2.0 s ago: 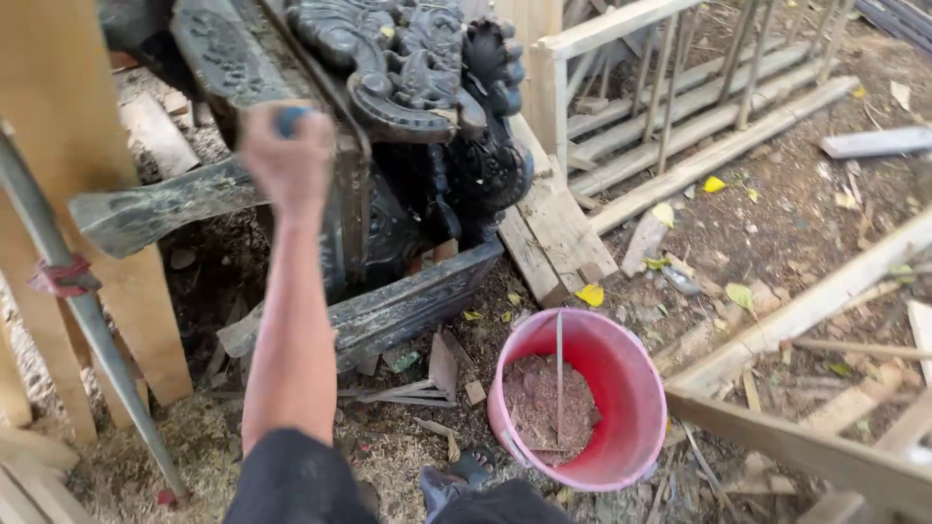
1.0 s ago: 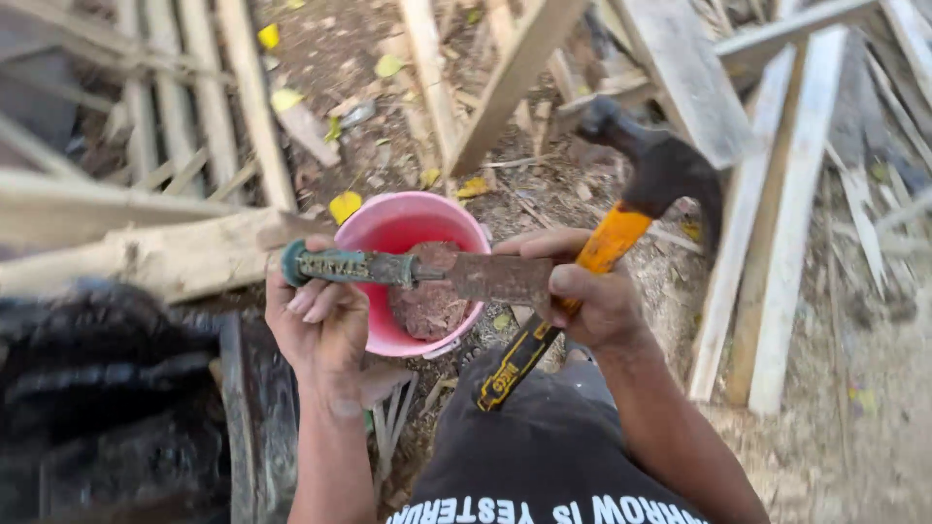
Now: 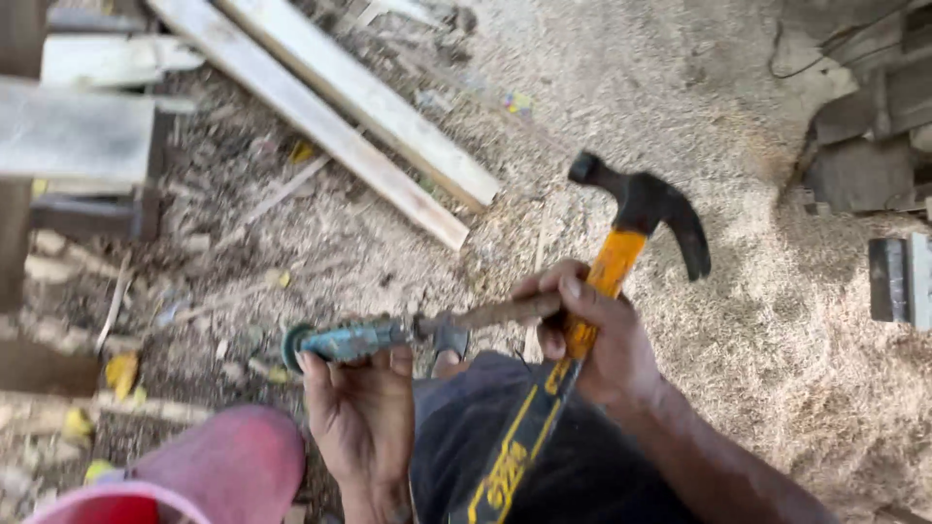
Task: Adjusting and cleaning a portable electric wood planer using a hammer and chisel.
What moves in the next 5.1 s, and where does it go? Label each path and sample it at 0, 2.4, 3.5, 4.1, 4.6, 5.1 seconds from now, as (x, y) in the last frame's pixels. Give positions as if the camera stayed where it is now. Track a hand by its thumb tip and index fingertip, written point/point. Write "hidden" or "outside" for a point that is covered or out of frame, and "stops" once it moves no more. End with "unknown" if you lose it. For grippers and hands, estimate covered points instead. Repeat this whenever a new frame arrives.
blue-handled chisel: (422, 329) outside outside outside outside outside
claw hammer with orange and black handle: (594, 298) (884, 135) outside outside outside outside
left hand: (298, 356)/(316, 318) outside outside outside outside outside
right hand: (569, 273)/(549, 281) (871, 127)/(871, 137) outside outside outside outside

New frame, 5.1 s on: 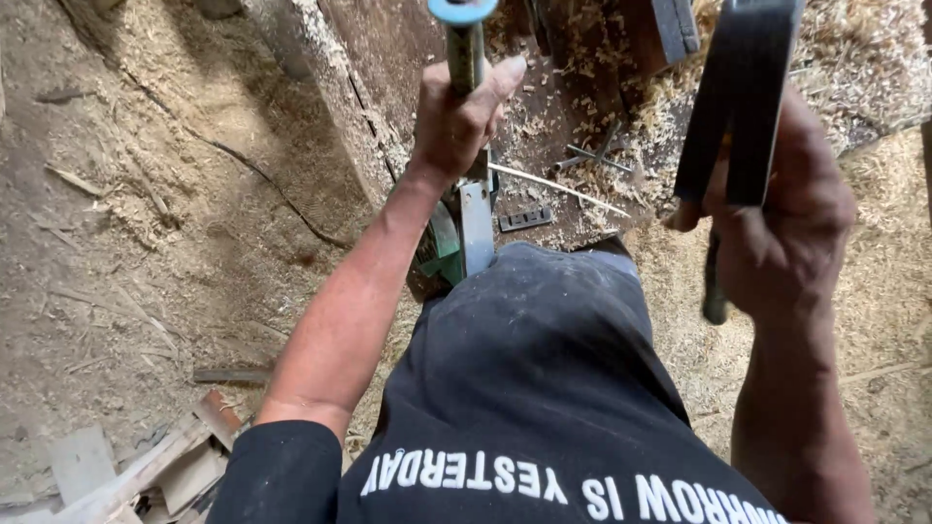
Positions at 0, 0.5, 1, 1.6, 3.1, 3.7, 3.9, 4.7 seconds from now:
blue-handled chisel: (466, 84) (478, 96) (469, 92) (469, 120) hidden hidden (372, 94) (403, 114)
claw hammer with orange and black handle: (735, 146) (669, 116) (670, 95) (676, 96) (653, 143) (680, 177) (645, 169) (706, 175)
left hand: (510, 74)/(501, 109) (524, 82)/(510, 120) (510, 77)/(502, 111) (500, 102)/(504, 134) (466, 103)/(474, 116) (467, 112)/(475, 113) (464, 120)/(459, 117) (448, 109)/(446, 132)
right hand: (734, 173)/(732, 103) (661, 151)/(683, 72) (659, 127)/(685, 51) (666, 150)/(748, 58) (610, 192)/(670, 69) (642, 215)/(753, 135) (570, 190)/(554, 118) (633, 201)/(709, 114)

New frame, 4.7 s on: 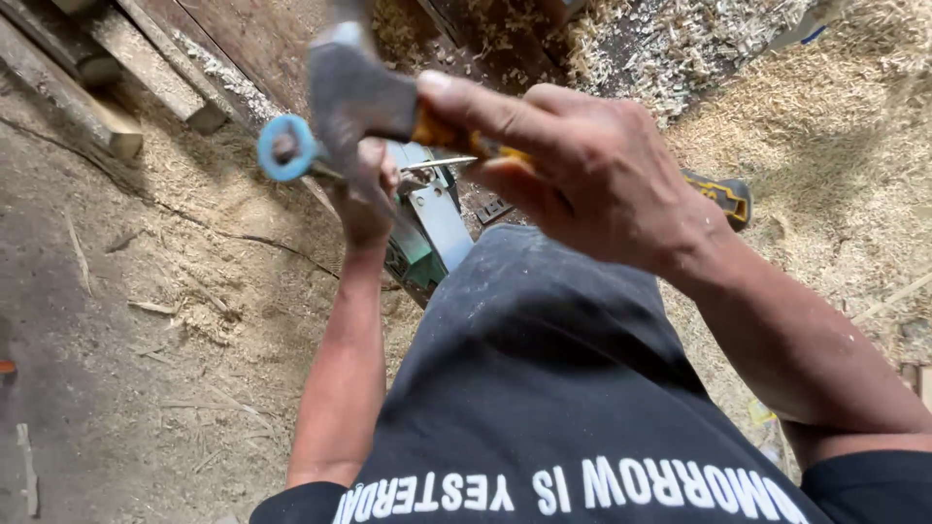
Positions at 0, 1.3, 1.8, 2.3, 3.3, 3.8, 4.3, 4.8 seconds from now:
blue-handled chisel: (335, 166) (387, 174) (387, 177) (385, 172) (399, 191) (398, 181) (401, 202) (400, 189)
claw hammer with orange and black handle: (488, 143) (703, 128) stops
thin pale wood strip: (444, 162) (511, 163) (575, 160) (488, 190) (465, 177) (474, 170) (486, 177) (499, 183)
left hand: (372, 146)/(381, 164) (414, 182)/(398, 190) (415, 182)/(399, 190) (410, 181)/(393, 184) (419, 201)/(403, 187) (419, 191)/(403, 197) (416, 202)/(402, 211) (425, 200)/(410, 214)
right hand: (470, 184)/(452, 90) (487, 156)/(481, 153) (492, 160)/(492, 154) (474, 183)/(470, 177) (453, 167)/(455, 164) (450, 172)/(453, 140) (437, 205)/(431, 172) (483, 151)/(493, 122)

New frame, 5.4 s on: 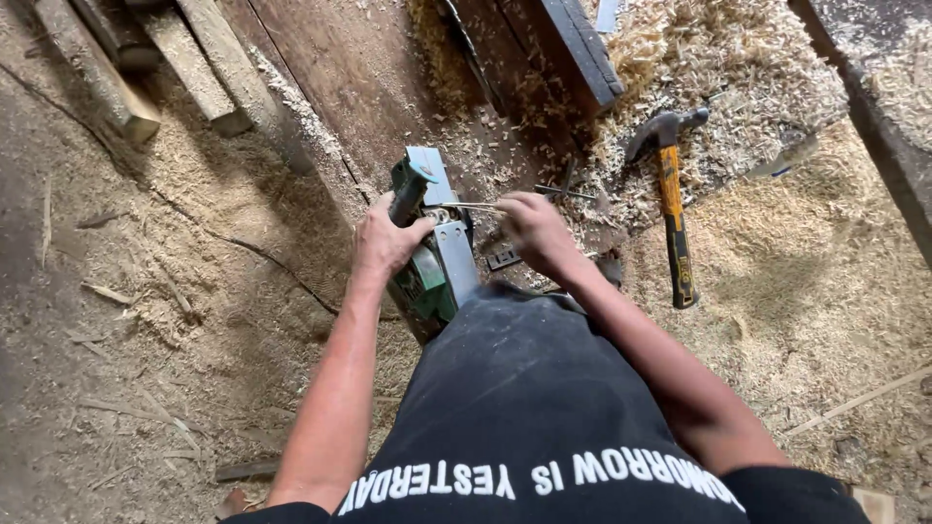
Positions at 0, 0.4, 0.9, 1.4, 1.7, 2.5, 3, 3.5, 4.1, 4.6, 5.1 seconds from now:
blue-handled chisel: (405, 204) (407, 214) (409, 211) (408, 208) (407, 205) (400, 206) (400, 219) (395, 226) (382, 210) (247, 192) (328, 183)
claw hammer with orange and black handle: (671, 194) (671, 194) (671, 194) (671, 194) (671, 194) (671, 194) (671, 194) (671, 194) (671, 194) (696, 181) (704, 172)
thin pale wood strip: (492, 205) (455, 207) (452, 204) (442, 208) (441, 207) (496, 204) (501, 201) (490, 207) (489, 195) (487, 178) (487, 178)
green electric planer: (434, 237) (421, 234) (422, 229) (419, 232) (415, 230) (417, 229) (419, 225) (419, 244) (418, 227) (409, 222) (409, 222)
left hand: (429, 222)/(404, 204) (422, 222)/(405, 221) (425, 217)/(404, 216) (416, 220)/(401, 220) (411, 218)/(397, 215) (416, 214)/(397, 211) (413, 217)/(391, 221) (418, 228)/(390, 219) (404, 214)/(392, 219) (279, 171)/(268, 167) (340, 154)/(340, 170)
right hand: (498, 216)/(495, 205) (453, 210)/(463, 215) (457, 202)/(462, 211) (453, 210)/(464, 222) (450, 209)/(463, 231) (457, 204)/(465, 199) (453, 210)/(460, 211) (456, 213)/(469, 203) (431, 205)/(443, 181) (662, 180)/(717, 153) (684, 176)/(689, 198)

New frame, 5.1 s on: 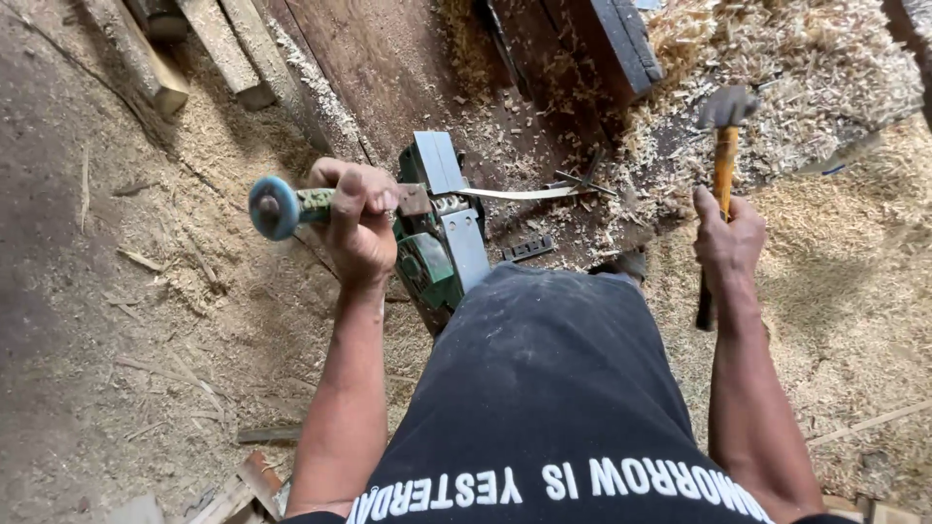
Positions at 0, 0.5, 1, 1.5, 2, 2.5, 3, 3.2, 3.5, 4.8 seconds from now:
blue-handled chisel: (347, 204) (353, 183) (366, 186) (350, 157) (349, 187) (348, 206) (338, 173) (344, 174) (353, 193) (335, 215)
claw hammer with orange and black handle: (721, 189) (682, 180) (566, 202) (392, 231) (346, 196) (347, 250) (398, 248) (454, 241) (485, 237) (587, 224)
left hand: (360, 177)/(359, 190) (346, 165)/(365, 179) (379, 185)/(390, 186) (388, 176)/(395, 164) (360, 167)/(376, 174) (388, 185)/(398, 166) (392, 184)/(385, 189) (389, 179)/(381, 183) (390, 186)/(393, 185) (391, 203)/(396, 207)
right hand: (701, 193)/(705, 214) (657, 189)/(640, 201) (575, 227)/(566, 209) (430, 227)/(407, 157) (451, 193)/(430, 127) (423, 257)/(369, 174) (417, 257)/(357, 204) (439, 246)/(376, 192) (482, 226)/(431, 151) (512, 243)/(486, 176)

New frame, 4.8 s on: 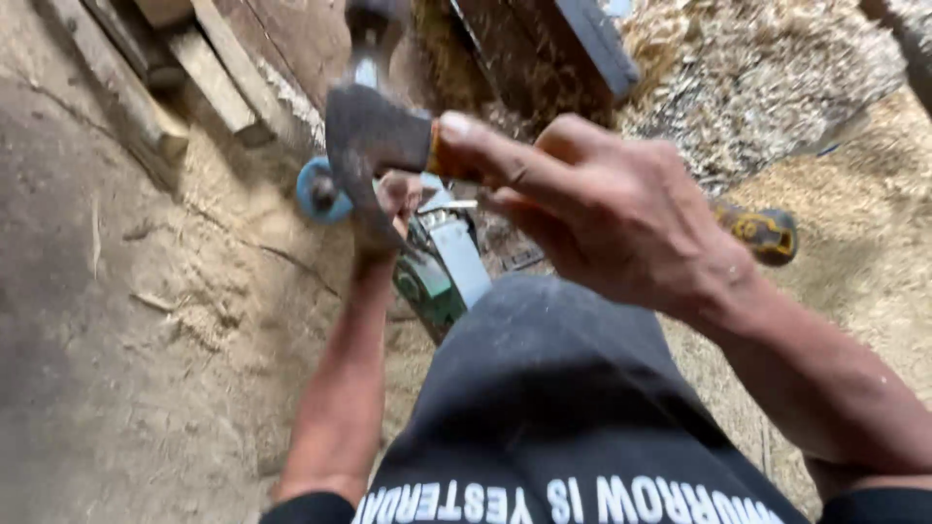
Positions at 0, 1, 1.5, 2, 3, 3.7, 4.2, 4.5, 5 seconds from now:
blue-handled chisel: (357, 198) (365, 222) (342, 148) (322, 168) (349, 177) (355, 98) (386, 96) (432, 94) (458, 83)
claw hammer with orange and black handle: (495, 163) (505, 226) (520, 184) (525, 193) (380, 127) (443, 149) (429, 97) hidden hidden
left hand: (409, 186)/(416, 191) (430, 200)/(411, 210) (373, 168)/(363, 137) (327, 144)/(334, 155) (338, 119)/(351, 140) (408, 131)/(400, 108) (397, 120)/(431, 100) (436, 74)/(470, 66) (478, 72)/(492, 61)
right hand: (495, 212)/(459, 141) (497, 253)/(461, 234) (539, 227)/(519, 171) (523, 235)/(508, 162) (403, 185)/(335, 110) (449, 197)/(405, 100) (464, 146)/(421, 57) unknown

